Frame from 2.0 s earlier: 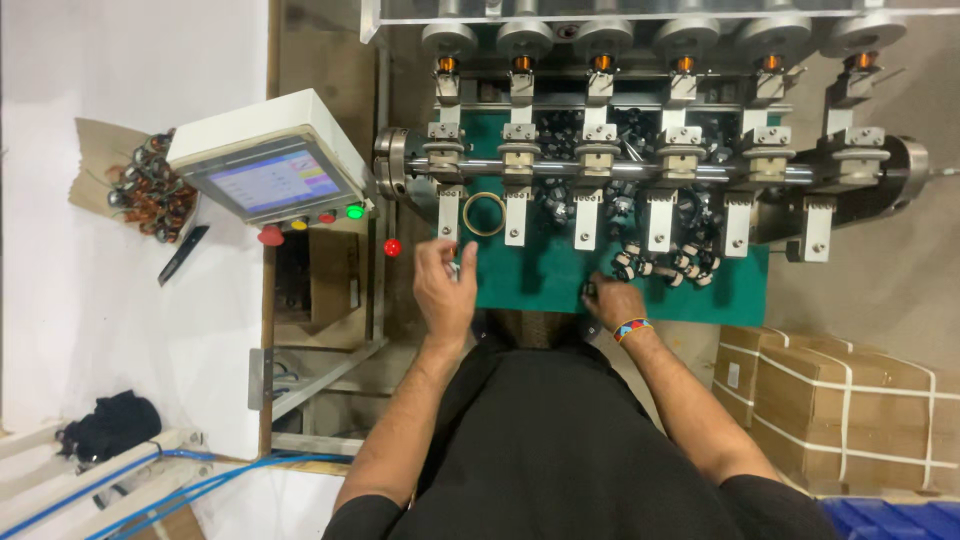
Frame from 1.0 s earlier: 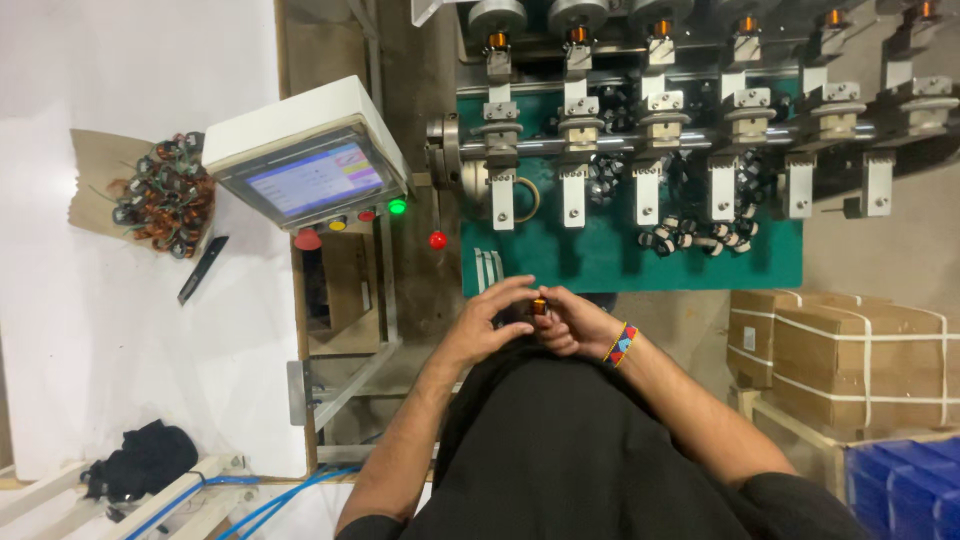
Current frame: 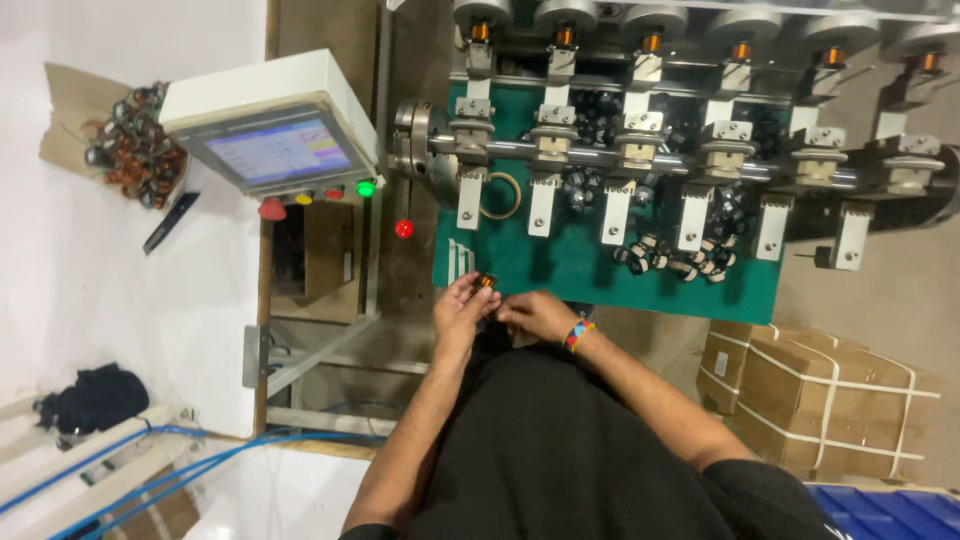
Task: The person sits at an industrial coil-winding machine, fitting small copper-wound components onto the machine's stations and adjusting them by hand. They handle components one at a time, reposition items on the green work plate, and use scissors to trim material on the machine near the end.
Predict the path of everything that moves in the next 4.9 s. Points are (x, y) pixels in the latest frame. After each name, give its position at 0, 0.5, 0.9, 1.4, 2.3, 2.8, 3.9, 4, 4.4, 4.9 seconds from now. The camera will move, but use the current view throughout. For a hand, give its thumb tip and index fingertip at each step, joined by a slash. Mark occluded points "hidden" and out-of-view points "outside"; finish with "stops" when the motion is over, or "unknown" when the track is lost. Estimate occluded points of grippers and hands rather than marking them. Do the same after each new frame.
copper-wound coil: (486, 282) (448, 302) (503, 286) (523, 287) (613, 312) hidden hidden hidden hidden hidden
strip of white tape: (471, 261) (469, 295) (506, 310) (522, 291) hidden hidden hidden hidden hidden hidden
left hand: (488, 290)/(482, 273) (453, 310)/(445, 289) (493, 300)/(505, 272) (511, 286)/(524, 271) (621, 318)/(623, 280) (590, 232)/(581, 193) (603, 213)/(589, 198) (595, 209)/(586, 207) (581, 267)/(596, 264) (590, 264)/(591, 285)
right hand: (494, 313)/(494, 307) (465, 275)/(465, 267) (506, 290)/(510, 268) (540, 304)/(540, 301) (636, 315)/(634, 304) (644, 293)/(656, 284) (639, 377)/(639, 375) (636, 372)/(636, 369) (591, 294)/(599, 277) (614, 283)/(606, 268)

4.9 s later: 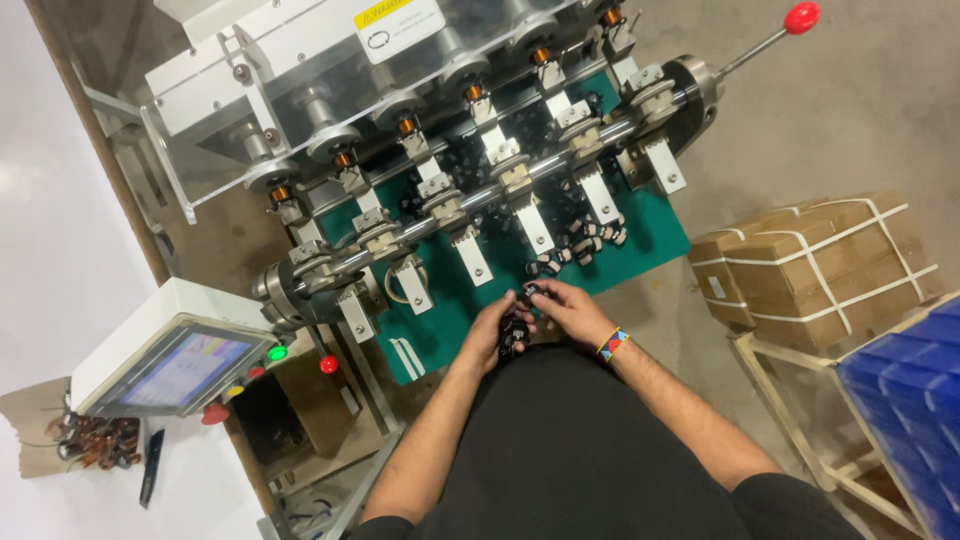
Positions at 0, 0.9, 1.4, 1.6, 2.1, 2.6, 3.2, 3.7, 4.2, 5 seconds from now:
handful of black bobbins: (513, 328) (543, 338) (568, 300) (564, 310) (539, 324) (539, 320) (501, 315) (512, 314) (480, 369) hidden
left hand: (508, 291)/(524, 305) (539, 298)/(542, 306) (568, 263)/(570, 258) (547, 264)/(568, 270) (545, 296)/(540, 283) (543, 285)/(543, 285) (512, 310)/(493, 297) (519, 315)/(507, 293) (477, 343)/(485, 344) (466, 345)/(461, 314)
right hand: (535, 295)/(525, 285) (634, 223)/(627, 219) (587, 286)/(579, 263) (581, 278)/(574, 262) (585, 234)/(577, 232) (554, 299)/(547, 276) (539, 263)/(535, 253) (523, 307)/(517, 295) (495, 288)/(491, 280) (463, 338)/(463, 325)

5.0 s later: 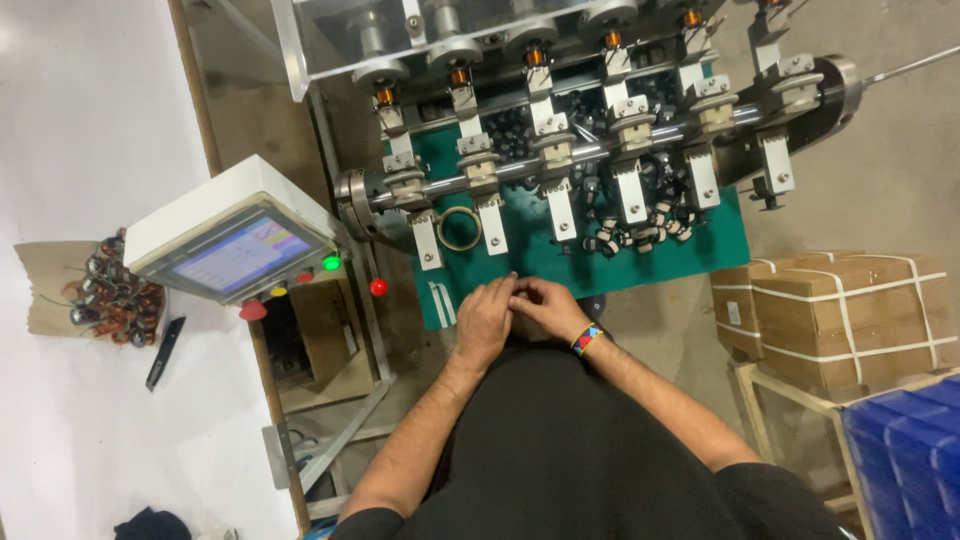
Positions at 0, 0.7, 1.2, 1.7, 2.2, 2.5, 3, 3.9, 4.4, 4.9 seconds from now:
long lever with red knob: (930, 60) (930, 60) (930, 60) (930, 60) (930, 60) (930, 60) (930, 60) (937, 60) (920, 71) (880, 123)
short lever with red ball knob: (378, 287) (378, 287) (378, 287) (378, 287) (378, 287) (378, 287) (378, 287) (366, 267) (366, 275) (368, 280)
left hand: (510, 306)/(514, 274) (491, 348)/(479, 329) (491, 344)/(478, 328) (499, 323)/(475, 287) (464, 310)/(439, 274) (465, 328)/(459, 319) (381, 291)/(397, 275) (336, 242)/(371, 254) (341, 256)/(371, 272) (337, 253)/(364, 256)
right hand: (504, 299)/(505, 287) (518, 257)/(529, 230) (532, 201)/(532, 172) (492, 273)/(499, 255) (459, 293)/(457, 285) (447, 273)/(448, 269) (478, 313)/(481, 295) (854, 33)/(874, 42) (872, 46)/(880, 53) (864, 138)/(853, 161)

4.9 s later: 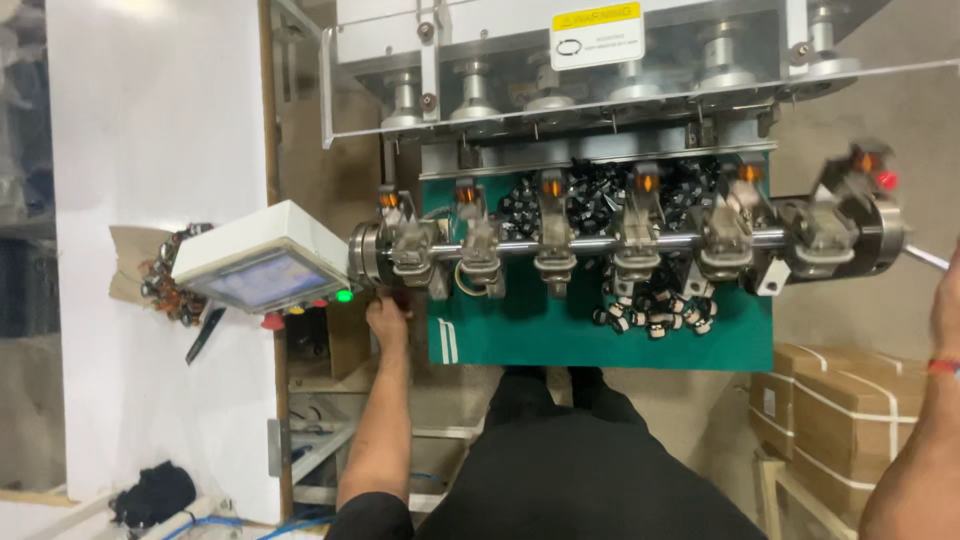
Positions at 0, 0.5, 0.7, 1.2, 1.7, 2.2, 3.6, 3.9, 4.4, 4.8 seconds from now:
bunch of white-taped coils: (655, 314) (655, 314) (655, 314) (655, 314) (659, 320) (655, 332) (635, 316) stops
long lever with red knob: (945, 267) outside stops
left hand: (369, 275)/(394, 280) (332, 290)/(365, 284) (333, 304)/(379, 286) (598, 344)/(580, 297) (631, 344)/(617, 284) (635, 357)/(633, 298) (632, 333)/(630, 285) (629, 332)/(629, 288) (609, 332)/(606, 288) (598, 339)/(600, 291)
right hand: (944, 263)/(929, 283) (839, 198)/(836, 197) (837, 223)/(845, 217) (671, 344)/(692, 289) (666, 343)/(678, 280) (655, 342)/(654, 288) (634, 344)/(640, 284) (633, 344)/(637, 281) (620, 346)/(624, 280) (618, 345)/(616, 282)

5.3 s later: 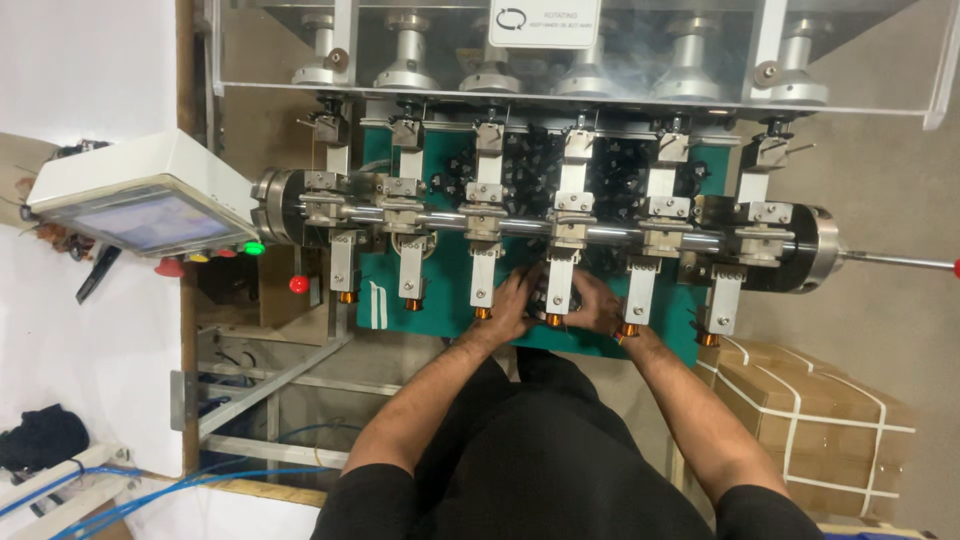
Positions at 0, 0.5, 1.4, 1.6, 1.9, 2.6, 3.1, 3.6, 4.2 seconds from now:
bunch of white-taped coils: (552, 295) (537, 292) (523, 296) (490, 319) (385, 407) outside outside stops
left hand: (545, 320)/(544, 256) (548, 313)/(542, 256) (550, 305)/(542, 260) (528, 320)/(510, 275) (452, 382)/(420, 344) outside/(273, 534) (268, 534)/(220, 538) (269, 511)/(250, 498) (434, 440)/(426, 422)
right hand: (549, 317)/(547, 263) (545, 303)/(540, 258) (535, 290)/(539, 249) (515, 304)/(521, 272) (439, 375)/(424, 332) outside/(257, 537) (291, 497)/(272, 474) (598, 476)/(598, 459) (589, 422)/(602, 406)

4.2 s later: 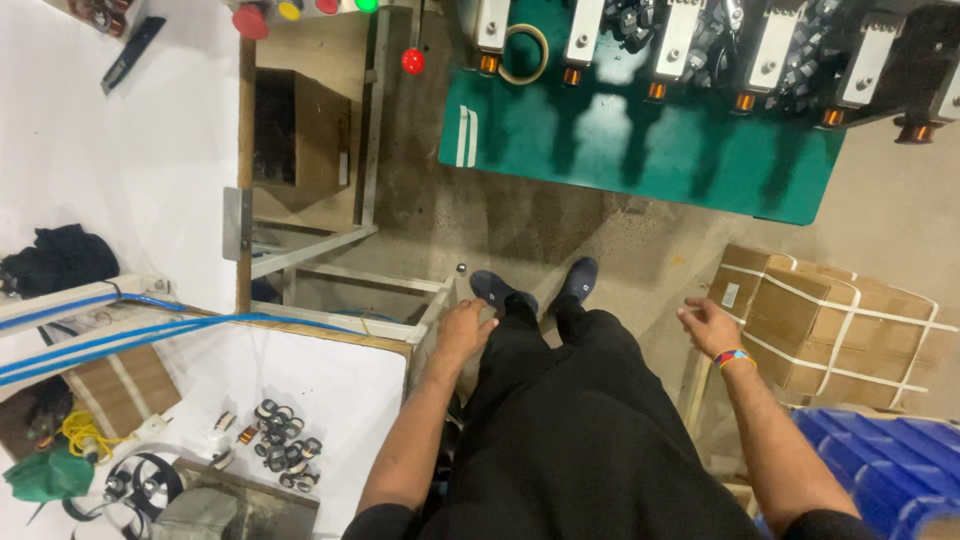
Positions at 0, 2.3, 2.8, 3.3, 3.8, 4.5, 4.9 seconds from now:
roll of masking tape: (521, 54) (521, 54) (521, 54) (521, 54) (521, 54) (583, 156) (599, 185)
left hand: (494, 314)/(484, 297) (473, 234)/(467, 234) (491, 221)/(483, 215) (602, 202)/(591, 178) (515, 270)/(513, 267) (572, 177)/(577, 160) (588, 172)/(588, 169)
right hand: (666, 299)/(675, 288) (766, 212)/(747, 194) (762, 192)/(728, 182) (644, 275)/(651, 258) (537, 130)/(536, 99) (564, 194)/(572, 177) (579, 213)/(587, 203)

